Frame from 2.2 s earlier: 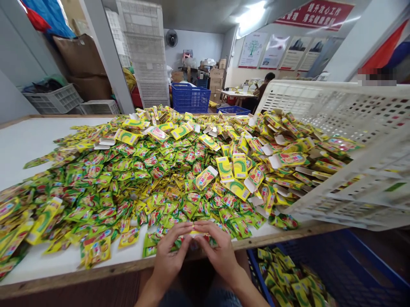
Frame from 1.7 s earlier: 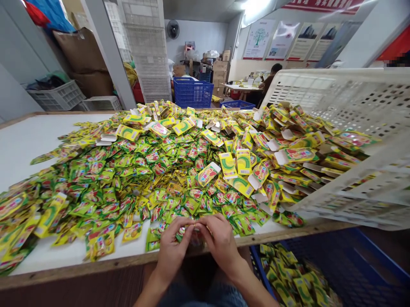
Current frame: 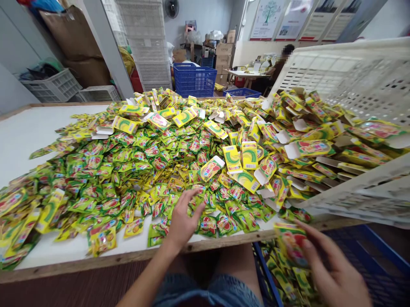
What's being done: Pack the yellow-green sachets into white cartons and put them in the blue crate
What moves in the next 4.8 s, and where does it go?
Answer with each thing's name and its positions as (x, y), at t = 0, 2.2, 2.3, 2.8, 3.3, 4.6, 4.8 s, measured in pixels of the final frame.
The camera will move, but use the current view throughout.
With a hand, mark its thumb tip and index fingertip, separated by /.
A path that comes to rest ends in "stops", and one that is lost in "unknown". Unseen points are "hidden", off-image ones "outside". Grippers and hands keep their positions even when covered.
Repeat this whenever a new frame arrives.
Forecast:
yellow printed carton: (211, 168) (198, 246) (200, 247) (200, 249) (201, 245) (205, 245) (203, 243)
yellow-green sachet: hidden (220, 213) (222, 215) (219, 216) (214, 222) (206, 227) (203, 228)
left hand: (205, 205)/(201, 188) (212, 233)/(210, 222) (212, 234)/(210, 223) (217, 236)/(212, 224) (220, 240)/(216, 229) (220, 239)/(211, 222) (218, 237)/(209, 220)
right hand: (297, 245)/(293, 224) (220, 216)/(221, 204) (218, 215)/(220, 207) (223, 219)/(222, 209) (223, 224)/(218, 215) (207, 221)/(212, 218) (207, 222)/(210, 222)

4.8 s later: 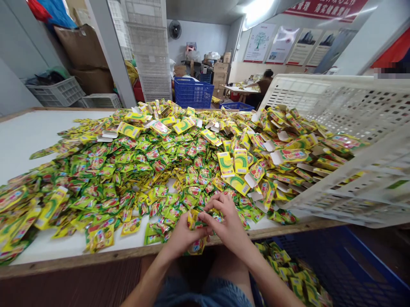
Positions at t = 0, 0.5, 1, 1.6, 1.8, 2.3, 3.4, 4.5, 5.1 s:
yellow printed carton: (197, 235) (197, 223) (194, 226) (194, 229) (195, 226) (227, 231) hidden hidden hidden
yellow printed carton: (237, 185) (237, 185) (237, 185) (237, 185) (237, 185) (237, 185) (185, 219) (184, 223) (183, 225)
left hand: (210, 229)/(203, 216) (207, 221)/(201, 209) (192, 222)/(192, 220) (190, 222)/(194, 218) (191, 219)/(194, 215) (184, 224)/(181, 208) (189, 216)/(186, 205) (187, 218)/(185, 209) (191, 223)/(188, 212)
right hand: (201, 214)/(204, 214) (207, 218)/(205, 209) (203, 220)/(198, 219) (198, 222)/(196, 218) (199, 219)/(198, 215) (239, 224)/(231, 220) (215, 193)/(213, 196) (236, 189)/(238, 187) (231, 194)/(234, 191)

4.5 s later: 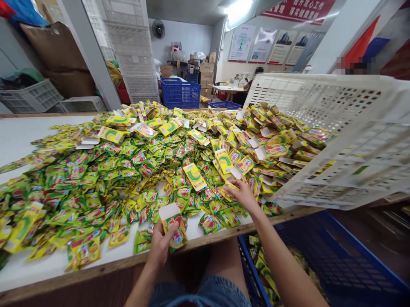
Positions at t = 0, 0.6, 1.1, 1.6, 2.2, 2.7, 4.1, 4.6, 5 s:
yellow printed carton: (174, 228) (172, 230) (174, 229) (176, 229) (184, 233) (188, 231) (187, 223) (186, 232) (184, 233)
yellow-green sachet: (227, 191) (222, 189) (223, 193) (211, 199) (194, 205) (193, 213) hidden hidden hidden
right hand: (225, 187)/(227, 185) (221, 193)/(224, 189) (225, 199)/(223, 190) (207, 203)/(209, 192) (198, 212)/(189, 203) (200, 216)/(186, 213) (193, 224)/(190, 223) (191, 220)/(187, 220) (189, 227)/(185, 224)

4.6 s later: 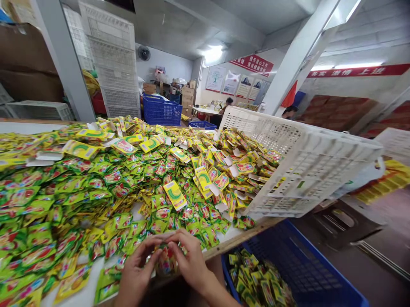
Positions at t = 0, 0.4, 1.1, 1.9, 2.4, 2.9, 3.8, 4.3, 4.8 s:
yellow printed carton: (175, 195) (175, 195) (175, 195) (174, 191) (114, 278) (116, 278) (135, 264) (151, 264) (150, 269)
yellow-green sachet: hidden hidden hidden hidden hidden hidden (152, 225) (169, 242) (168, 243)
left hand: (160, 250)/(157, 242) (161, 256)/(165, 250) (160, 253)/(164, 249) (150, 257)/(154, 245) (123, 260)/(123, 252) (120, 262)/(122, 249) (139, 248)/(142, 235) (160, 262)/(158, 247) (162, 256)/(160, 245)
right hand: (171, 244)/(167, 244) (169, 254)/(165, 250) (170, 254)/(167, 250) (184, 201)/(179, 199) (116, 233)/(114, 223) (116, 226)/(111, 223) (164, 206)/(149, 212) (168, 211)/(149, 226) (170, 216)/(148, 228)

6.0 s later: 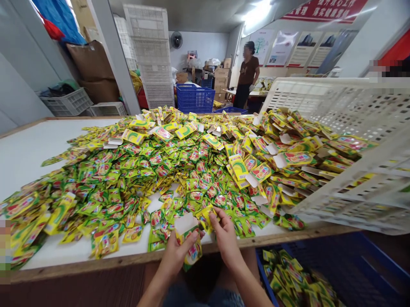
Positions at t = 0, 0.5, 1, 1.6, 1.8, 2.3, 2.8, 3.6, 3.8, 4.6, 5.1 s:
yellow printed carton: (189, 240) (190, 243) (189, 240) (196, 250) (199, 250) (197, 244) (198, 238) (199, 230) (198, 231) (198, 230) (264, 246)
yellow-green sachet: (206, 217) (205, 218) (215, 205) (200, 216) (202, 216) (197, 222) hidden hidden hidden hidden hidden
left hand: (196, 230)/(196, 219) (198, 235)/(200, 226) (201, 232)/(201, 229) (212, 237)/(209, 237) (213, 237)/(209, 235) (212, 237)/(207, 230) (211, 236)/(206, 222) (197, 227)/(194, 220) (196, 226)/(197, 222) (195, 219)/(197, 216) (189, 225)/(191, 218)
right hand: (210, 213)/(209, 208) (208, 215)/(209, 215) (214, 207)/(211, 204) (210, 215)/(202, 215) (212, 216)/(205, 218) (203, 222)/(196, 222) (200, 230)/(202, 236) (208, 223)/(203, 219) (206, 217)/(202, 222) (202, 219)/(200, 218) (258, 229)/(256, 230)

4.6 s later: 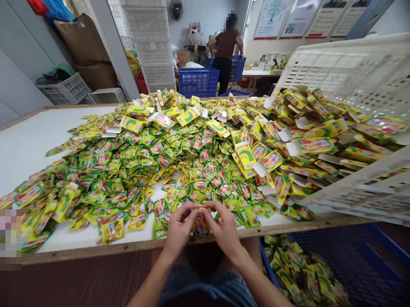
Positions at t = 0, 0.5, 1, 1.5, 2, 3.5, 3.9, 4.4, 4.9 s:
yellow printed carton: (202, 222) (272, 240) hidden hidden hidden hidden hidden hidden hidden
yellow printed carton: (269, 163) (269, 163) (271, 161) (162, 225) (143, 232) (178, 219) (176, 221) stops
yellow-green sachet: hidden hidden hidden hidden hidden (195, 165) (196, 167) (189, 167) (225, 162)
left hand: (198, 211)/(201, 207) (192, 216)/(194, 208) (191, 219)/(194, 214) (176, 218)/(173, 205) (156, 220)/(155, 213) (188, 217)/(187, 206) (186, 219)/(184, 208) stops
right hand: (206, 211)/(203, 210) (267, 223)/(263, 222) (255, 180)/(254, 170) (189, 218)/(177, 218) (159, 171)/(152, 166) (202, 169)/(205, 168) (202, 162)/(203, 164) (191, 165)/(195, 163) (218, 164)/(217, 159)

